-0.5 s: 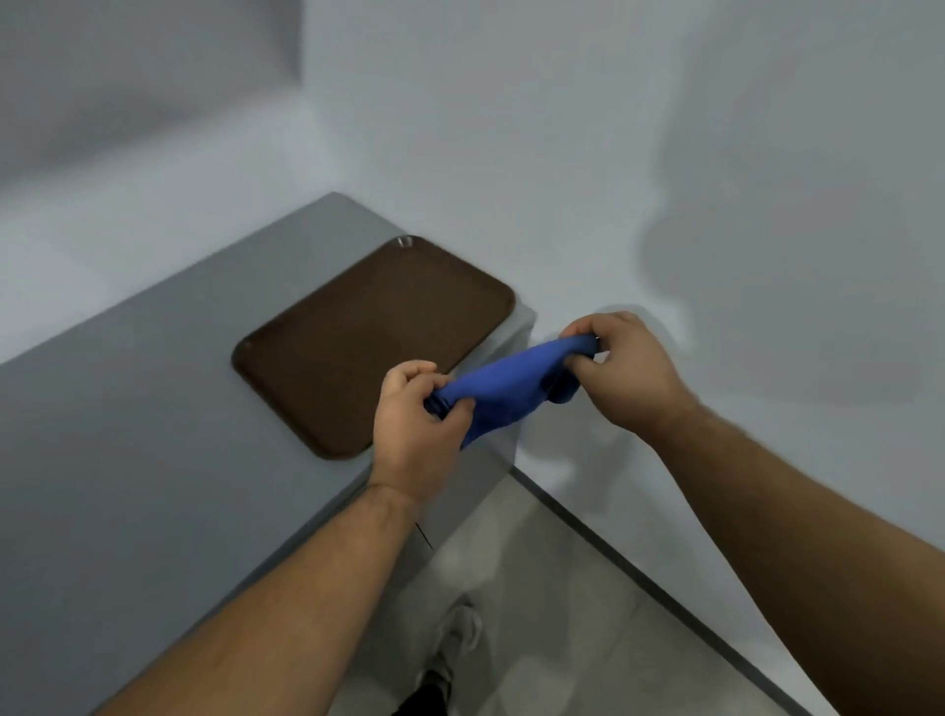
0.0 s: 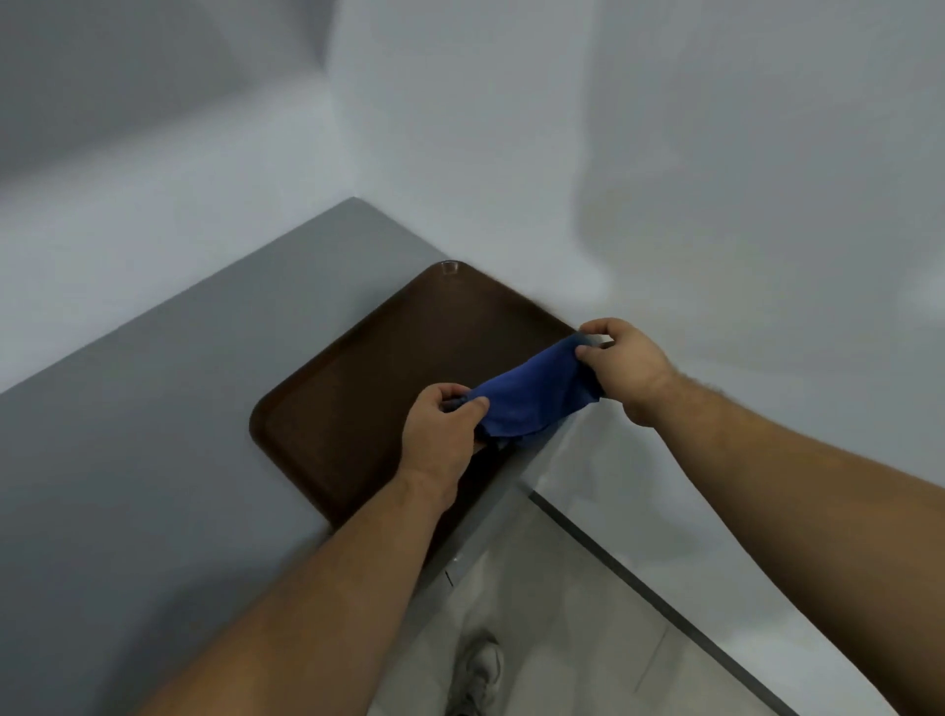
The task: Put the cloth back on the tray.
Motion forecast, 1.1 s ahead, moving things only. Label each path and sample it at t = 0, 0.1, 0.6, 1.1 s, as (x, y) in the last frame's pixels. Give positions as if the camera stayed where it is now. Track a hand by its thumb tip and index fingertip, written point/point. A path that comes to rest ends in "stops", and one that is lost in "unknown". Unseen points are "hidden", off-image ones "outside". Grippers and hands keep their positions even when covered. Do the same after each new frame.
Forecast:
left hand: (483, 401)/(470, 391) (479, 390)/(468, 383) (497, 431)/(495, 408) (529, 450)/(500, 421)
right hand: (582, 349)/(586, 328) (562, 360)/(565, 319) (559, 364)/(554, 356) (665, 413)/(663, 390)

